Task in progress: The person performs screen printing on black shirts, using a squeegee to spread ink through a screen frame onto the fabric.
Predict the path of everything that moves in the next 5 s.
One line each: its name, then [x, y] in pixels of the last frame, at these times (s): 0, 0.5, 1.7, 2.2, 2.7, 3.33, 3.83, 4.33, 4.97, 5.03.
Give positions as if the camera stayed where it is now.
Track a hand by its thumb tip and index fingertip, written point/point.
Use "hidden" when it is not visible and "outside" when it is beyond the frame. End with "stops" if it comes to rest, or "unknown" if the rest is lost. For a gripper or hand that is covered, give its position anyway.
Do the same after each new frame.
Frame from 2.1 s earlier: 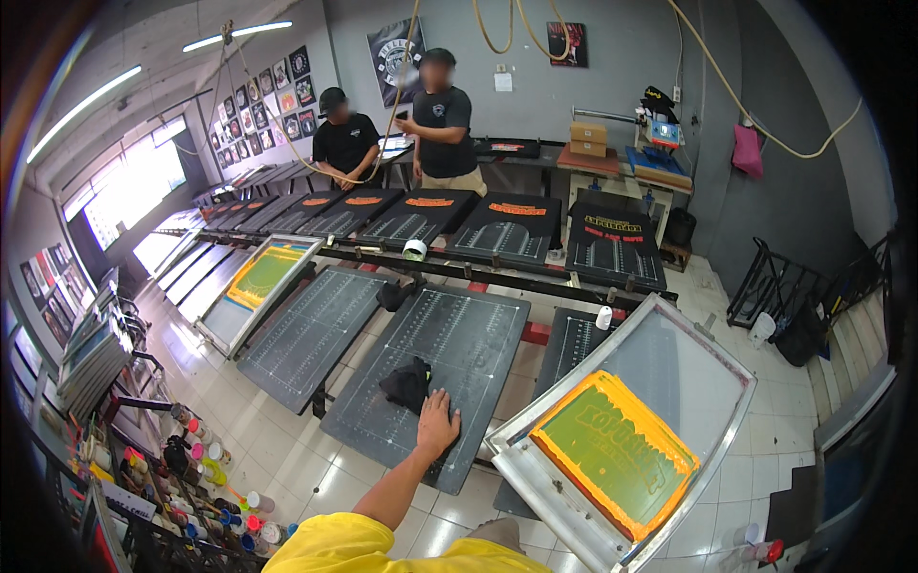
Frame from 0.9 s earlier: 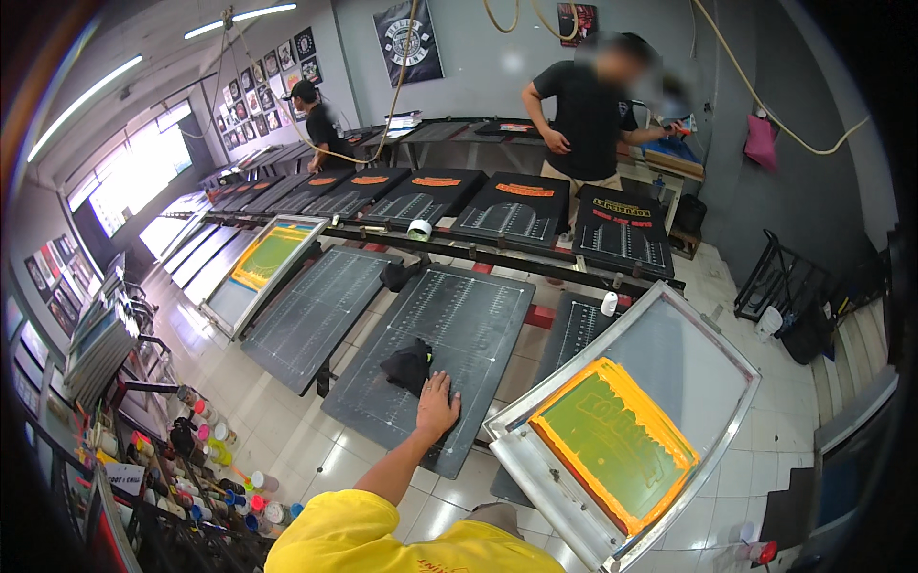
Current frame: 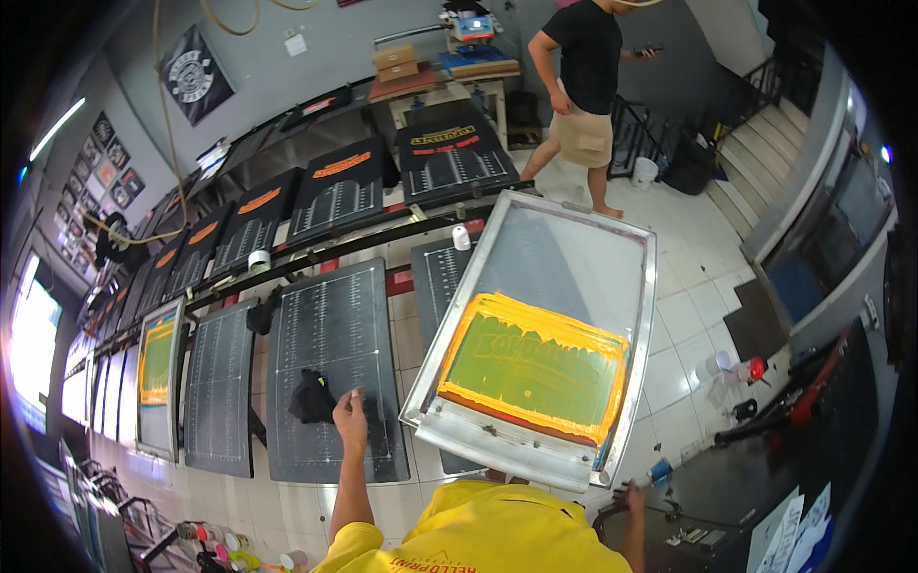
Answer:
aluminium screen frame with yellow ink: [545, 327] [546, 329] [695, 316] [703, 274] [654, 199] [563, 132] [521, 118] [470, 119] [422, 129] [418, 128]
squeegee with metal handle: [505, 446] [506, 445] [675, 410] [698, 349] [678, 246] [627, 164] [594, 142] [548, 120] [495, 111] [490, 109]
left hand: [355, 392]/[360, 388] [417, 369]/[416, 369] [616, 320]/[609, 322] [644, 269]/[636, 274] [604, 201]/[597, 210] [550, 151]/[547, 162] [531, 146]/[525, 160] [501, 146]/[499, 157] [487, 144]/[486, 152] [487, 140]/[485, 147]
right hand: [632, 477]/[620, 481] [633, 437]/[622, 443] [751, 424]/[741, 430] [761, 370]/[754, 375] [733, 256]/[729, 267] [651, 154]/[653, 160] [596, 119]/[596, 126] [539, 98]/[542, 104] [460, 97]/[466, 100] [452, 98]/[458, 101]

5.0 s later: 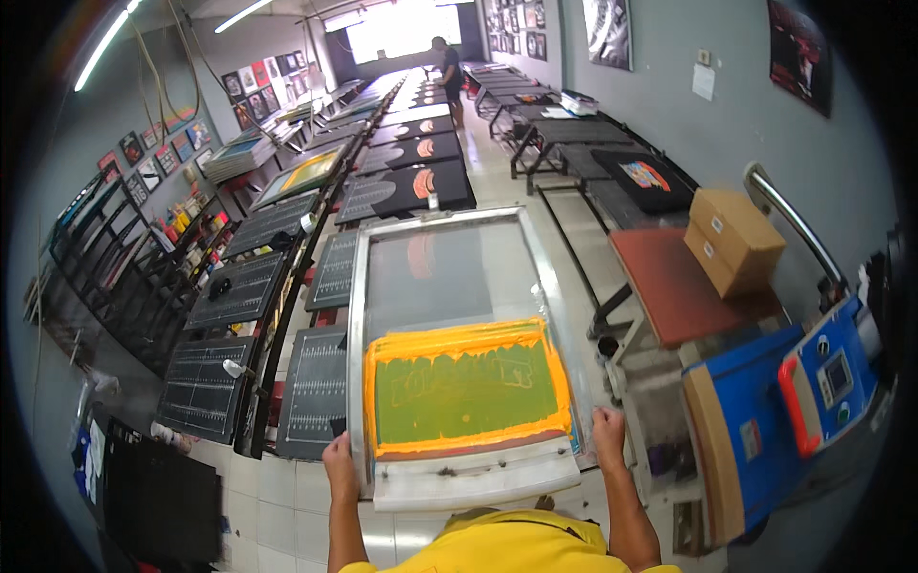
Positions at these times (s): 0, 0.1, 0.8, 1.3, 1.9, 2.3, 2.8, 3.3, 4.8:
aluminium screen frame with yellow ink: [456, 344] [451, 336] [398, 296] [371, 288] [370, 265] [382, 263] [387, 266] [386, 272] [383, 277]
squeegee with metal handle: [476, 477] [482, 467] [484, 361] [468, 310] [465, 249] [475, 244] [474, 244] [472, 247] [470, 254]
left hand: [345, 432]/[355, 432] [345, 431]/[354, 431] [352, 418]/[361, 417] [366, 400]/[370, 398] [422, 334]/[418, 344] [439, 328]/[436, 338] [445, 323]/[444, 331] [441, 328]/[443, 337] [446, 338]/[444, 346]
right hand: [599, 408]/[597, 422] [597, 391]/[596, 405] [522, 286]/[524, 294] [479, 249]/[481, 257] [444, 212]/[445, 218] [446, 208]/[446, 214] [444, 210]/[446, 216] [440, 214]/[441, 219] [441, 219]/[441, 223]

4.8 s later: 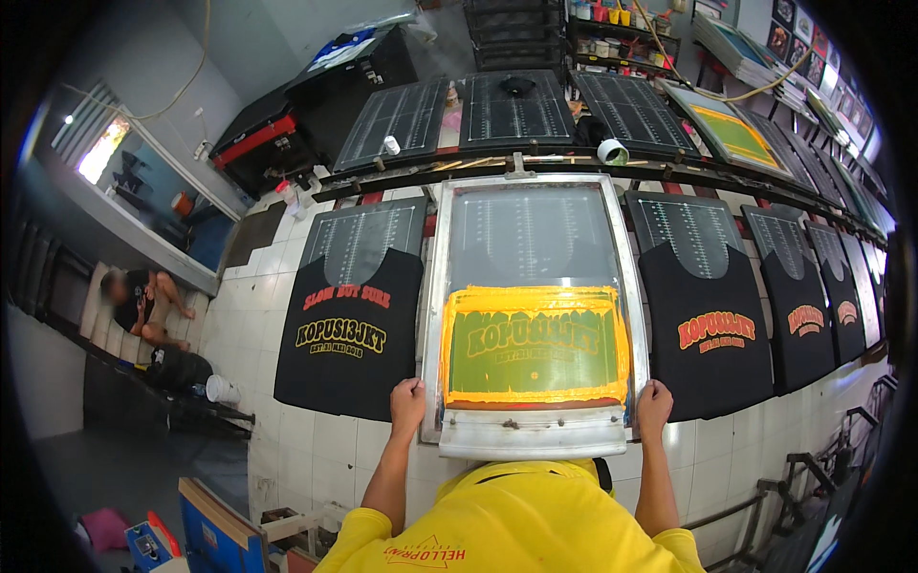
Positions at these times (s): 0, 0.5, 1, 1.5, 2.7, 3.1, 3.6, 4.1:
left hand: [421, 383]/[419, 380] [418, 384]/[418, 380] [417, 380]/[418, 379] [427, 376]/[428, 373] [402, 309]/[381, 297] [401, 352]/[394, 343] [408, 439]/[414, 434] [376, 331]/[361, 320]
right hand: [651, 382]/[650, 382] [648, 381]/[646, 376] [649, 378]/[647, 368] [653, 370]/[655, 359] stops

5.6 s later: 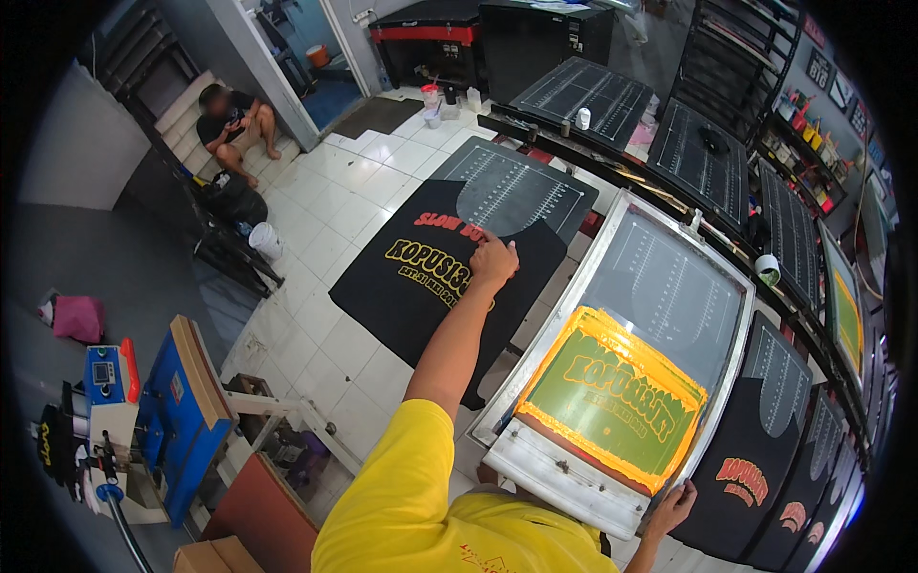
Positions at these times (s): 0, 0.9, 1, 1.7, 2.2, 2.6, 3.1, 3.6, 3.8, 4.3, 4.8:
squeegee with metal handle: [565, 478] [565, 478] [565, 478] [565, 478] [565, 478] [565, 478] [565, 478] [565, 478] [561, 473] [582, 467] [633, 403]
left hand: [512, 244]/[482, 231] [511, 245]/[481, 230] [510, 244]/[481, 230] [509, 242]/[478, 229] [509, 243]/[480, 230] [505, 240]/[476, 229] [446, 267]/[438, 271] [392, 407]/[394, 410] [467, 459]/[468, 459] [548, 484]/[547, 497] [558, 490]/[552, 503]
right hand: [682, 487]/[687, 480] [683, 488]/[687, 481] [682, 488]/[687, 481] [681, 489]/[686, 482] [682, 489]/[687, 482] [681, 488]/[686, 482] [681, 488]/[684, 482] [676, 490]/[687, 481] [615, 512]/[631, 493] [599, 497]/[613, 483] [650, 437]/[665, 426]

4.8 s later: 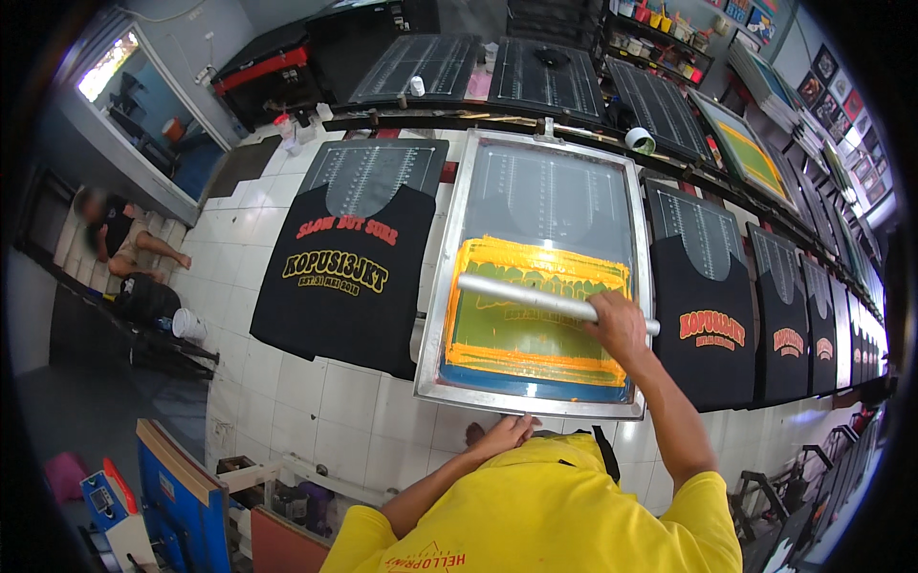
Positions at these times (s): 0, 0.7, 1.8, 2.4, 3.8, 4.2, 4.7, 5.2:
squeegee with metal handle: [554, 302] [548, 254] [549, 343] [561, 274] [542, 372] stops
left hand: [531, 413]/[535, 429] [530, 416]/[522, 432] [524, 416]/[518, 434] [523, 415]/[518, 434] [524, 412]/[518, 428] [517, 420]/[507, 438] [475, 392]/[487, 367] [460, 375]/[474, 349]
right hand: [587, 325]/[594, 308] [577, 267]/[582, 256] [583, 358]/[589, 343] [588, 292]/[594, 280] [581, 384]/[579, 374] [579, 381]/[578, 372] [578, 381]/[578, 372] [616, 389]/[616, 372]

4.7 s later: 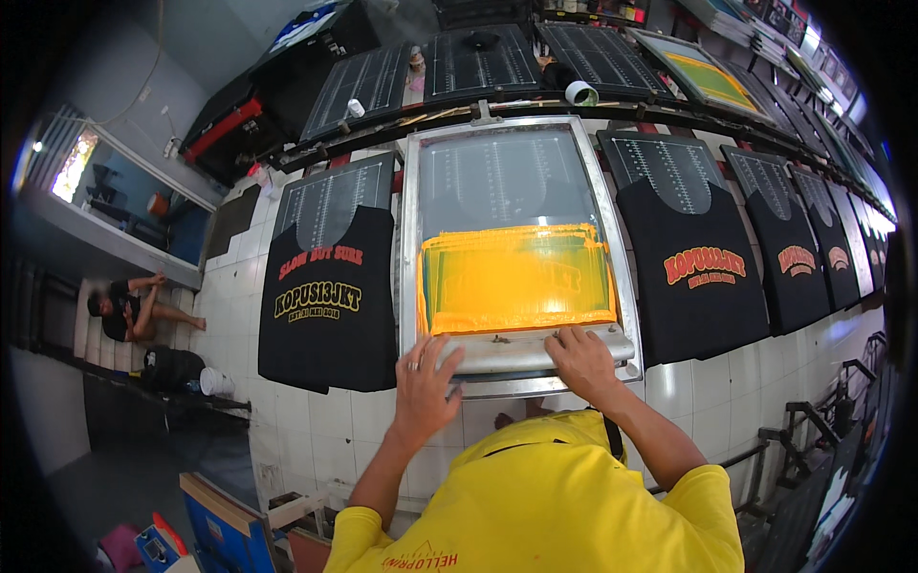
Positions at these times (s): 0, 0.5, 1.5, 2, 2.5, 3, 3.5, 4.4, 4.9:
squeegee with metal handle: [528, 351] [526, 350] [519, 337] [519, 356] [521, 370] [511, 265] [519, 364] [518, 356] [515, 324]
left hand: [457, 386]/[461, 361] [445, 373]/[452, 345] [438, 344]/[443, 330] [441, 360]/[445, 349] [442, 372]/[445, 361] [434, 277]/[441, 266] [439, 366]/[444, 351] [438, 363]/[444, 350] [438, 331]/[443, 317]
right hand: [562, 355]/[559, 346] [607, 354]/[601, 338] [604, 340]/[595, 321] [603, 359]/[596, 339] [604, 369]/[598, 347] [590, 268]/[584, 259] [607, 361]/[598, 343] [605, 364]/[596, 339] [598, 323]/[591, 306]

